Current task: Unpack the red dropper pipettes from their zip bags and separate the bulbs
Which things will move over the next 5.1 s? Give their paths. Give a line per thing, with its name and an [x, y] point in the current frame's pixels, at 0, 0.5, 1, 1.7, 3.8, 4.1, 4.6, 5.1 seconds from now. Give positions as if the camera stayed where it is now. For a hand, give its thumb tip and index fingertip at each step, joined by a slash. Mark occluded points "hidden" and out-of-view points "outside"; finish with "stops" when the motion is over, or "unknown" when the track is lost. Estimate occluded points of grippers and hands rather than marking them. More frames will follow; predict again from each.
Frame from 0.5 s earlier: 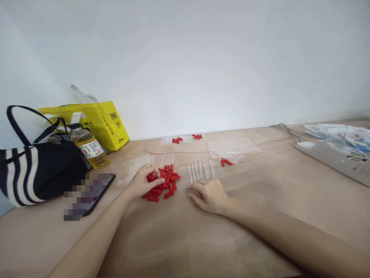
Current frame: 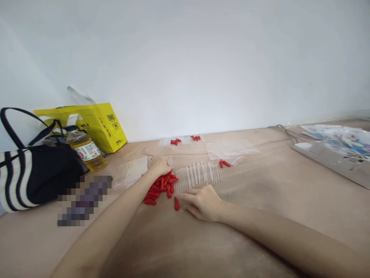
red rubber bulb: [176, 204] [187, 182] [222, 164] stops
glass dropper pipette with red bulb: [169, 161] [170, 152] [179, 166] [190, 182] hidden [191, 177] hidden hidden
left hand: [174, 167]/[168, 169] [172, 157]/[167, 163] [173, 173]/[173, 173] [186, 182]/[187, 181] [149, 187]/[147, 184] [148, 183]/[144, 180] [158, 168]/[155, 167] unknown
right hand: [186, 207]/[178, 200] [193, 184]/[189, 182] [227, 167]/[223, 169] [197, 182]/[192, 182] unknown

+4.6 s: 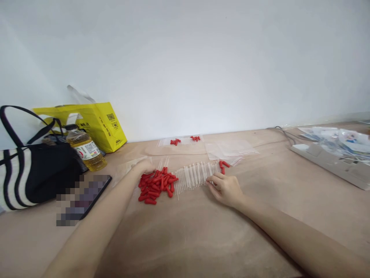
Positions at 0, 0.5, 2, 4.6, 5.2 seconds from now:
glass dropper pipette with red bulb: [157, 164] hidden [195, 192] hidden hidden
glass dropper pipette with red bulb: hidden hidden hidden [164, 156] [193, 186]
right hand: [211, 183]/[208, 183] [211, 182]/[208, 182] [202, 192]/[199, 192] [217, 169]/[214, 164] [200, 186]/[193, 184]

